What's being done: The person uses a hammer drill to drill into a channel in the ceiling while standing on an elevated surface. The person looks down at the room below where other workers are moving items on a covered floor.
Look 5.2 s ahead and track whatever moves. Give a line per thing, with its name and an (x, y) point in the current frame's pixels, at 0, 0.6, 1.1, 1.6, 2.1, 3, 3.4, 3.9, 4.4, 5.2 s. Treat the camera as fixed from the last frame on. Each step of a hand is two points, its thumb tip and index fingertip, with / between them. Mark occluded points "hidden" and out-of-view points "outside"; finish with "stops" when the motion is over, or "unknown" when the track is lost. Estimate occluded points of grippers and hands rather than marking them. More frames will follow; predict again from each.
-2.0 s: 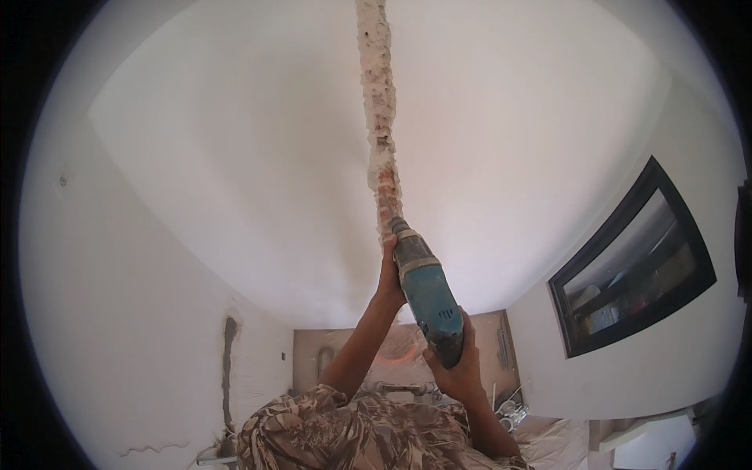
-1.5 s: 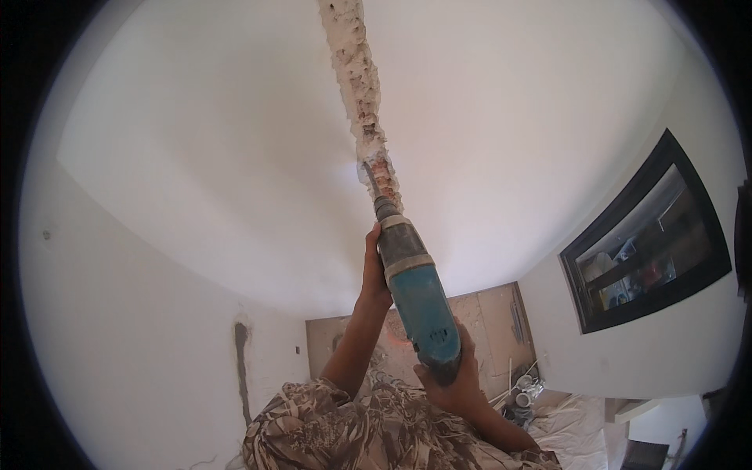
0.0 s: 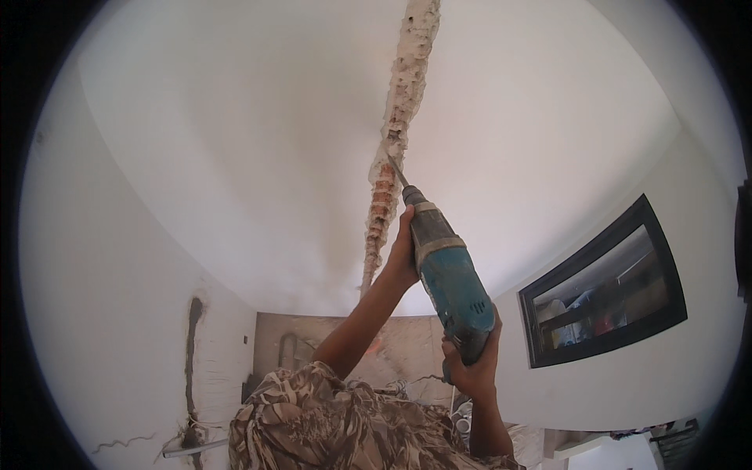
teal Makita hammer drill: (449, 273) (502, 208) (507, 160) (445, 337) (442, 296) (359, 359) (323, 354) (317, 358) (345, 354) (433, 347)
left hand: (409, 206)/(438, 217) (430, 161)/(461, 176) (431, 142)/(466, 144) (395, 300)/(430, 306) (410, 224)/(436, 235) (364, 322)/(380, 331) (361, 323)/(373, 335) (388, 348)/(394, 362) (402, 342)/(405, 354) (463, 310)/(464, 324)
right hand: (447, 348)/(485, 307) (529, 262)/(554, 228) (537, 188)/(542, 158) (460, 376)/(477, 336) (431, 361)/(475, 314) (376, 389)/(377, 351) (329, 392)/(330, 353) (309, 397)/(328, 366) (339, 387)/(365, 358) (385, 396)/(417, 382)

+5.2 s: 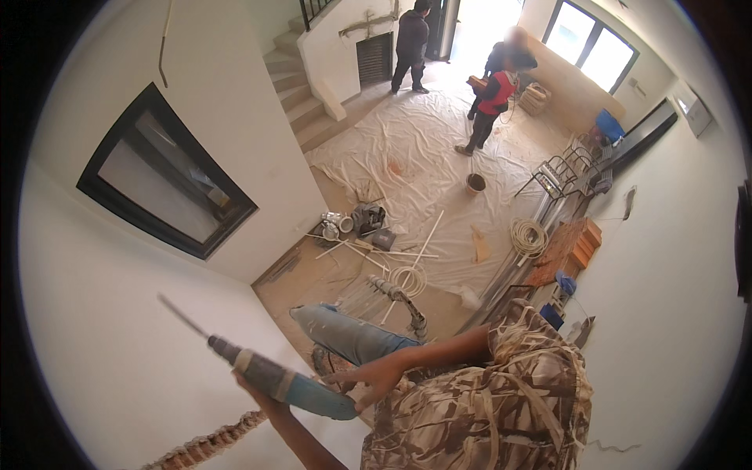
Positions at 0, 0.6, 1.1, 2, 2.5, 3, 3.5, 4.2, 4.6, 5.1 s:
teal Makita hammer drill: (286, 384) (372, 346) (375, 331) (373, 329) (366, 335) (363, 339) (362, 336) (359, 334) (356, 331) (369, 339)
left hand: (236, 373)/(248, 356) (380, 300)/(381, 304) (378, 304)/(377, 304) (352, 362)/(337, 354) (365, 372)/(340, 352) (363, 373)/(338, 353) (358, 372)/(336, 351) (354, 370)/(332, 350) (353, 368)/(330, 350) (372, 374)/(341, 353)
right hand: (359, 406)/(327, 372) (388, 357)/(379, 340) (386, 360)/(351, 354) (376, 369)/(342, 355) (399, 342)/(395, 315) (385, 333)/(394, 314) (380, 291)/(388, 296) (377, 293)/(377, 300) (372, 295)/(375, 300) (367, 297)/(376, 303)

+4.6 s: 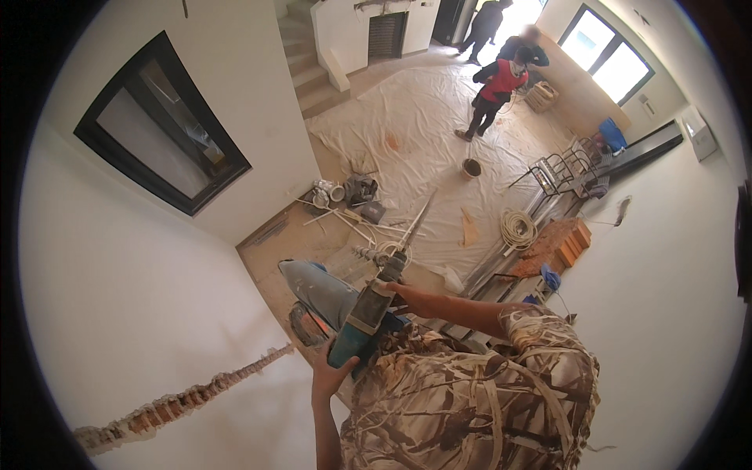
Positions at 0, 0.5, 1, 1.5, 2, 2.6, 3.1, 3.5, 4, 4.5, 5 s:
teal Makita hammer drill: (363, 320) (375, 328) (377, 329) (375, 334) (372, 331) (361, 318) (359, 318) (358, 314) (361, 315) (363, 319) (308, 363)
left hand: (359, 358)/(334, 337) (376, 365)/(345, 341) (381, 366)/(350, 342) (382, 364)/(349, 343) (381, 363)/(347, 341) (357, 349)/(337, 332) (352, 347)/(334, 331) (352, 347)/(335, 331) (351, 340)/(335, 327) (349, 343)/(335, 328) (295, 378)/(276, 347)
right hand: (383, 283)/(382, 287) (376, 284)/(382, 290) (386, 287)/(386, 289) (384, 305)/(387, 296) (425, 264)/(435, 257) (400, 328)/(373, 305) (396, 325)/(377, 305) (388, 319)/(377, 298) (370, 283)/(372, 284) (361, 285)/(367, 282) (314, 361)/(274, 316)

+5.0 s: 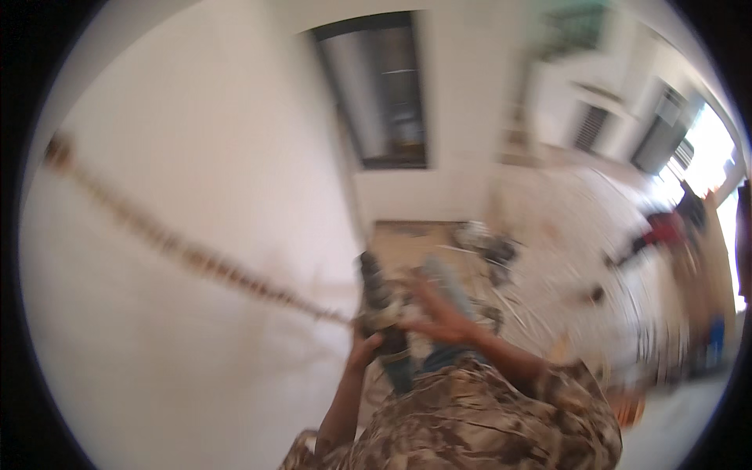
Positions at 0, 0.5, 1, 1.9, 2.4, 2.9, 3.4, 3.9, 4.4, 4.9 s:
teal Makita hammer drill: (389, 335) (319, 296) (300, 299) (273, 320) (266, 311) (232, 299) (305, 288) (266, 211) (254, 222) (202, 203)
left hand: (373, 336)/(372, 307) (245, 313)/(272, 267) (251, 298)/(269, 282) (229, 312)/(250, 298) (224, 305)/(243, 291) (201, 294)/(217, 273) (252, 292)/(271, 272) (215, 251)/(240, 216) (214, 250)/(230, 221) (186, 243)/(190, 211)
right hand: (401, 334)/(401, 281) (387, 314)/(380, 287) (356, 333)/(340, 285) (321, 358)/(306, 316) (308, 347)/(291, 306) (260, 326)/(240, 274) (353, 321)/(341, 271) (314, 216)/(288, 178) (285, 225)/(255, 189) (203, 203)/(193, 173)

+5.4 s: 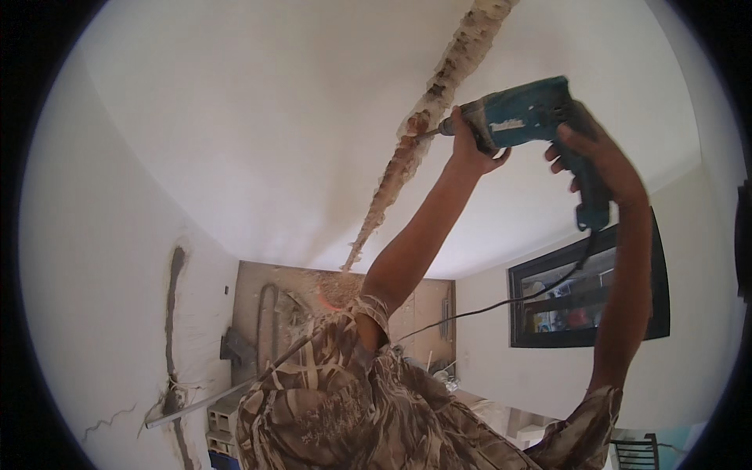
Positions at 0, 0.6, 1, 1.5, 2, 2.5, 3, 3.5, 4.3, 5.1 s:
teal Makita hammer drill: (524, 119) (514, 254) (524, 243) (543, 185) (527, 84) (515, 212) (522, 162) (529, 68) (470, 250) (390, 344)
left hand: (452, 108)/(486, 115) (459, 188)/(491, 198) (465, 173)/(491, 183) (468, 137)/(502, 144) (441, 86)/(474, 89) (450, 157)/(489, 164) (455, 117)/(496, 121) (443, 76)/(476, 67) (418, 203)/(452, 206) (377, 359)/(363, 322)
right hand: (557, 128)/(558, 115) (530, 313)/(556, 273) (539, 305)/(559, 267) (578, 226)/(585, 189) (571, 86)/(564, 73) (534, 256)/(555, 211) (550, 206)/(565, 159) (573, 75)/(569, 50) (486, 301)/(513, 253) (411, 370)/(421, 335)

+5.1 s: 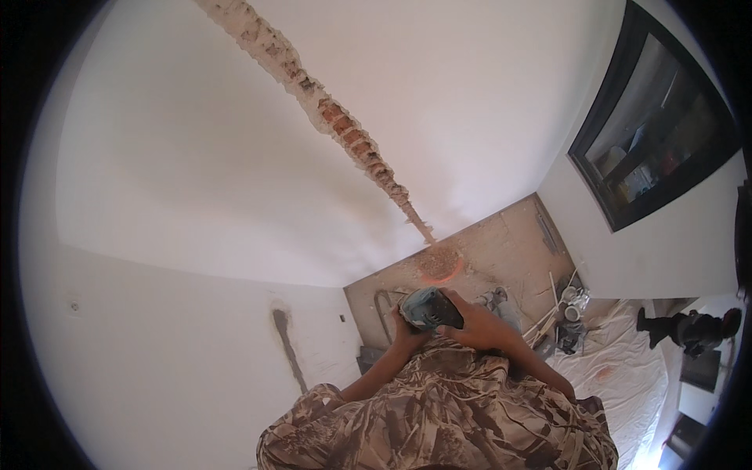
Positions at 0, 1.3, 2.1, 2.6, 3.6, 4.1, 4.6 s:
teal Makita hammer drill: (430, 309) (400, 313) (412, 289) (374, 248) (323, 236) (365, 251) (353, 233)
left hand: (431, 327)/(413, 296) (426, 328)/(411, 299) (358, 260)/(391, 249) (318, 195)/(353, 187) (286, 190)/(319, 177) (313, 195)/(355, 190) (309, 181)/(348, 174)
right hand: (442, 332)/(447, 289) (415, 343)/(414, 300) (436, 342)/(442, 289) (403, 313)/(417, 255) (356, 311)/(352, 247) (392, 325)/(400, 268) (374, 306)/(385, 254)

